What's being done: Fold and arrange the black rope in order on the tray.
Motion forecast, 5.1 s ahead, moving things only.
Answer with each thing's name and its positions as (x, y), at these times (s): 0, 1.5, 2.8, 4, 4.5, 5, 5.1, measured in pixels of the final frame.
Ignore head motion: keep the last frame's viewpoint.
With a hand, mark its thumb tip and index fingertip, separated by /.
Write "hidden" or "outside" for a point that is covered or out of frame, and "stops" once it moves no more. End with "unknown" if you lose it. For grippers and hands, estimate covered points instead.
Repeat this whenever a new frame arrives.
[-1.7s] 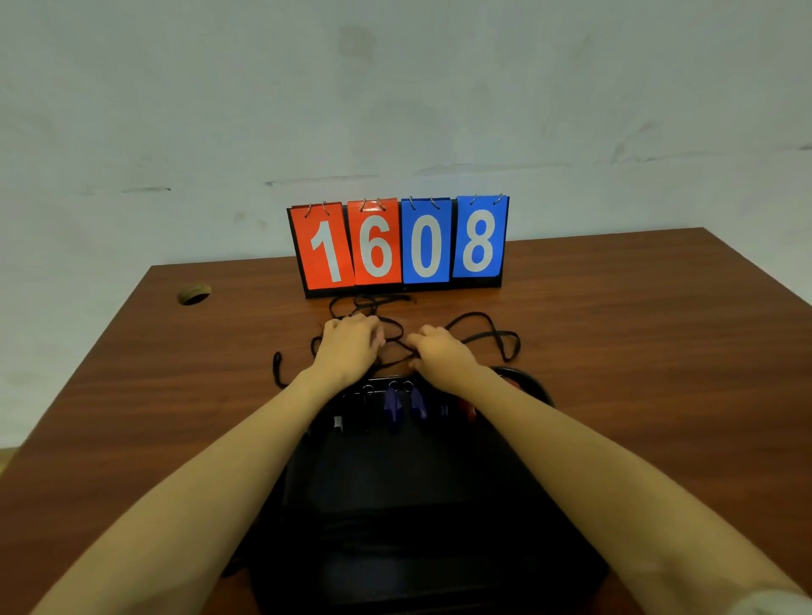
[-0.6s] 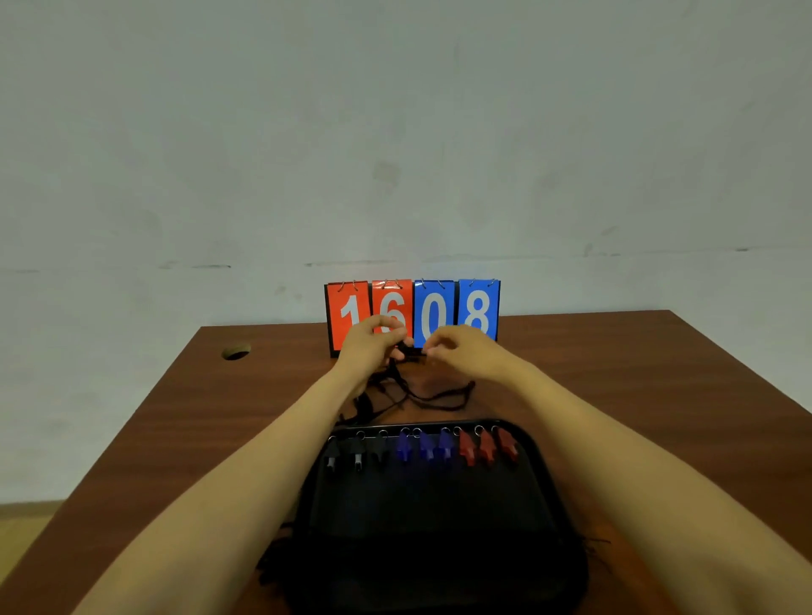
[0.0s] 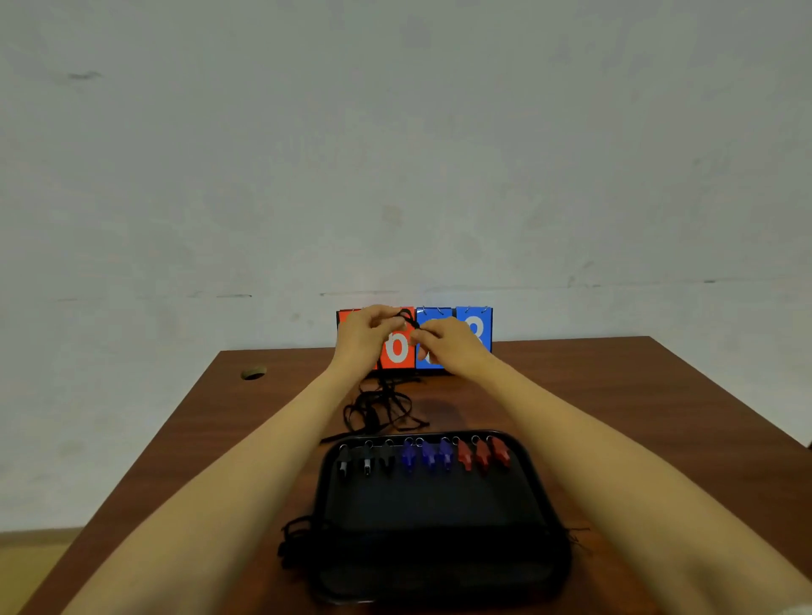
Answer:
black rope: (403, 325) (433, 445) (433, 542) hidden hidden hidden hidden
black rope: hidden (386, 408) (386, 408) (386, 408) (374, 395) (386, 379) (389, 367)
left hand: (397, 315)/(397, 313) (309, 448)/(303, 447) (286, 536)/(293, 525) (360, 438)/(358, 430) (361, 400)/(358, 388) (357, 392)/(355, 381) (378, 371)/(375, 355)
right hand: (418, 331)/(415, 351) (554, 439)/(553, 449) (564, 540)/(577, 551) (413, 431)/(411, 425) (389, 391)/(392, 380) (400, 354)/(396, 356) (396, 338)/(390, 339)

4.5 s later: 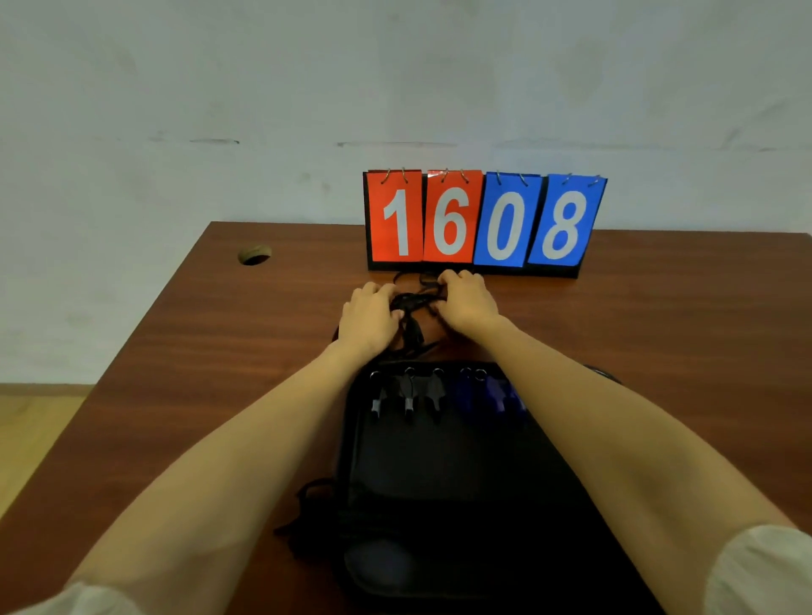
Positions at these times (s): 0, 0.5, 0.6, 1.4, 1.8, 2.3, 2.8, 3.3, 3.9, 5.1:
black rope: (416, 302) (437, 286) (447, 271) outside outside (625, 215) (572, 274) (554, 299) (521, 492) (526, 542)
left hand: (399, 309)/(394, 291) (393, 298)/(390, 281) (428, 274)/(422, 248) outside unknown
right hand: (437, 298)/(442, 281) (462, 249)/(456, 252) (463, 225)/(453, 227) outside unknown

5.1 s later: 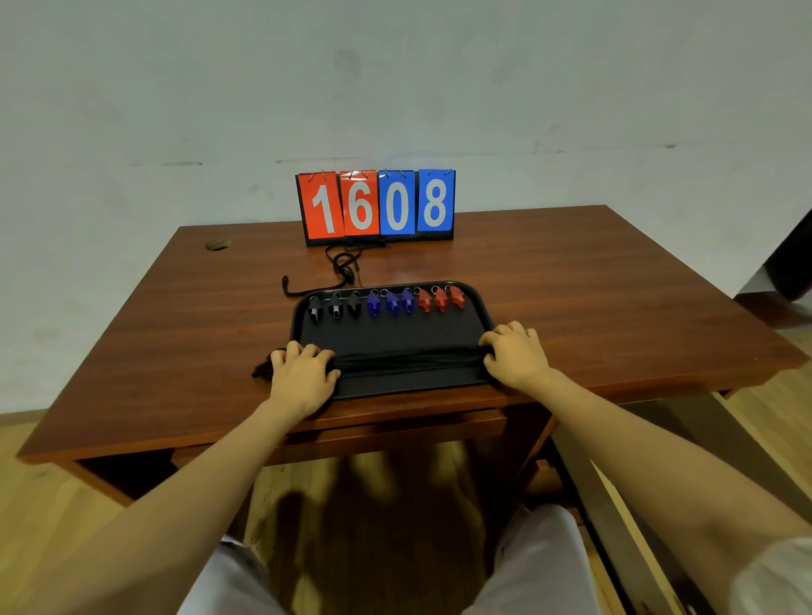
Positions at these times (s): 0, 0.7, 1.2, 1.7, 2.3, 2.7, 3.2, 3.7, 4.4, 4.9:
black rope: (332, 283) (332, 283) (345, 271) (337, 261) (300, 71) (346, 44) (380, 184) (396, 308) (401, 353) (399, 355)
left hand: (339, 365)/(331, 348) (349, 288)/(345, 285) (340, 260)/(331, 256) (336, 249)/(330, 232) (267, 91)/(277, 105) (218, 73)/(234, 83) (253, 198)/(261, 205) (281, 310)/(284, 321) (284, 349)/(292, 352) (323, 360)/(321, 354)
right hand: (488, 350)/(481, 340) (380, 292)/(379, 290) (352, 259)/(360, 259) (352, 245)/(354, 249) (382, 12)/(388, 27) (484, 2)/outside (507, 159)/(498, 173) (512, 288)/(514, 301) (505, 336)/(508, 344) (476, 347)/(470, 341)

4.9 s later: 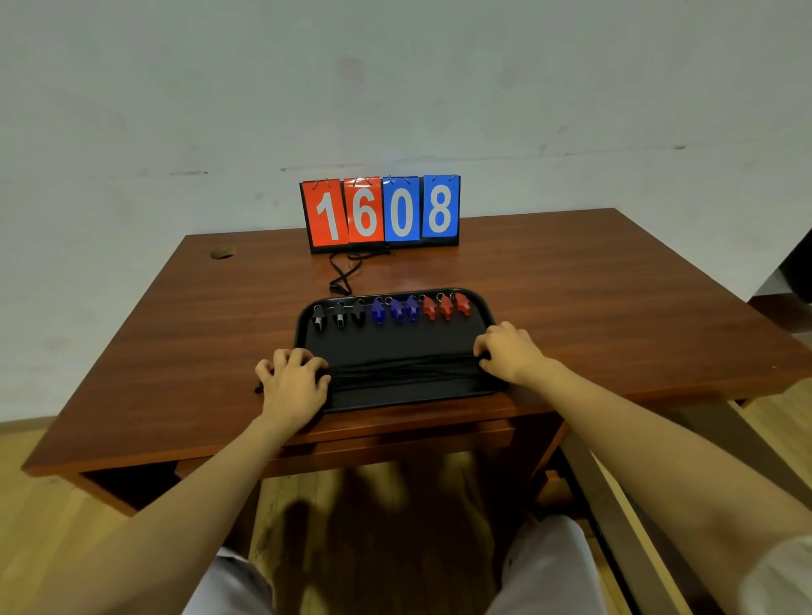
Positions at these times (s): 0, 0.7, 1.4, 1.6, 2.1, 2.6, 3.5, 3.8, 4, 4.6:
black rope: (345, 269) (345, 269) (349, 277) (352, 269) (358, 190) (333, 79) (385, 204) (392, 270) (391, 307) (397, 364)
left hand: (326, 371)/(324, 365) (343, 274)/(337, 273) (335, 284)/(328, 285) (321, 281)/(319, 277) (361, 118)/(372, 126) (338, 38)/(361, 70) (262, 223)/(279, 221) (281, 285)/(280, 292) (275, 320)/(281, 322) (273, 361)/(285, 364)
right hand: (482, 356)/(475, 350) (379, 265)/(376, 260) (395, 266)/(390, 264) (393, 246)/(390, 246) (365, 97)/(355, 104) outside (521, 162)/(517, 173) (517, 241)/(517, 247) (515, 284)/(512, 289) (508, 350)/(512, 351)

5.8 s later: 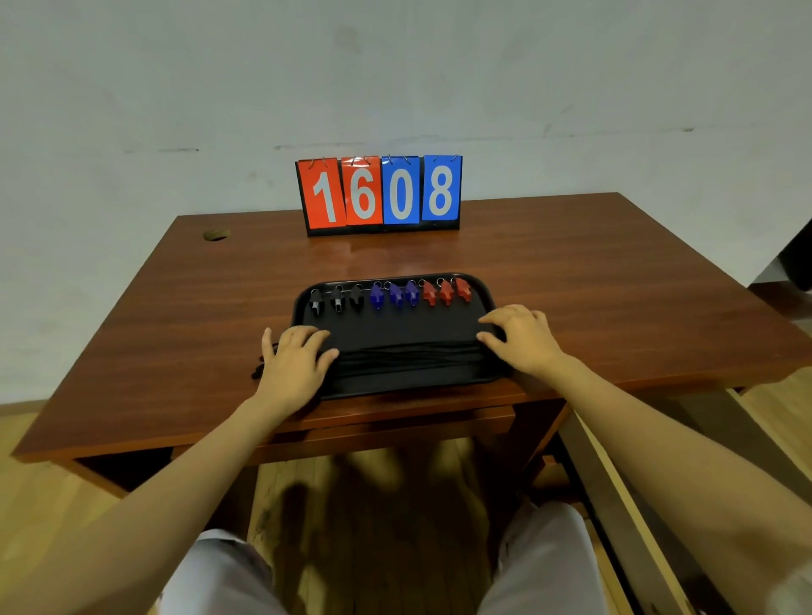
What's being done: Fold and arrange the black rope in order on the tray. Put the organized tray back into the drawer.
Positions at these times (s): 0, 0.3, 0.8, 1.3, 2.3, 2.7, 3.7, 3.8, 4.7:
black plastic tray: (396, 334) (400, 334) (401, 336) (415, 338) (400, 343) (406, 339) (667, 423) (702, 450) outside
left hand: (332, 347)/(325, 331) (296, 337)/(288, 318) (292, 334)/(292, 327) (340, 324)/(338, 297) (346, 359)/(312, 347) (342, 344)/(318, 331) (567, 366)/(567, 341) (599, 386)/(597, 356) (717, 554)/(684, 489)
right hand: (480, 330)/(479, 315) (489, 309)/(496, 289) (488, 310)/(495, 301) (514, 330)/(518, 302) (449, 288)/(443, 291) (458, 292)/(458, 296) (783, 420)/(767, 420) outside outside

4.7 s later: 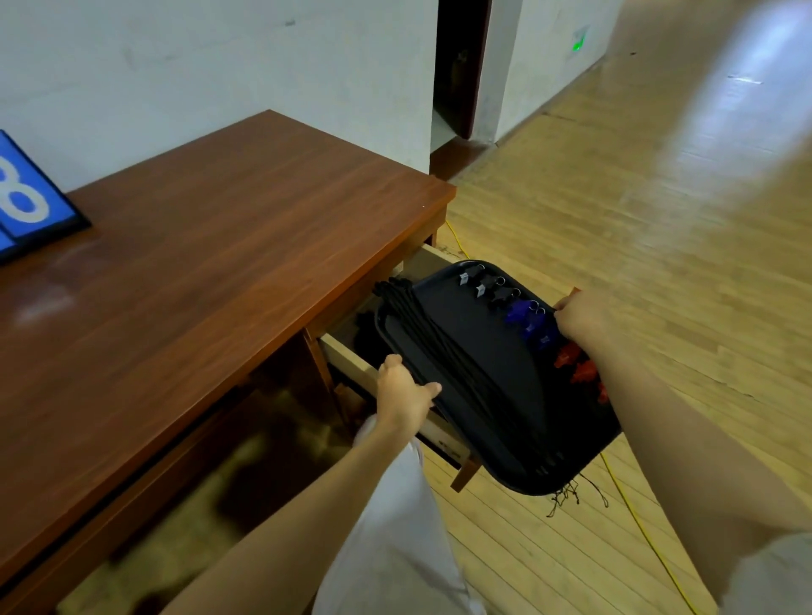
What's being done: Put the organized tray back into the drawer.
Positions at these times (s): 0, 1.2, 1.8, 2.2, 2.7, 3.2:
black plastic tray: (499, 370) (461, 350) (434, 335) (425, 341) (420, 349) (418, 354)
left hand: (433, 387)/(401, 354) (422, 381)/(393, 359) (394, 355)/(362, 337) (388, 362)/(369, 350) (398, 363)/(364, 354) (400, 369)/(398, 369)
right hand: (569, 317)/(556, 322) (521, 303)/(515, 309) (483, 284)/(480, 291) (478, 294)/(472, 300) (471, 305)/(464, 302) (467, 315)/(463, 306)

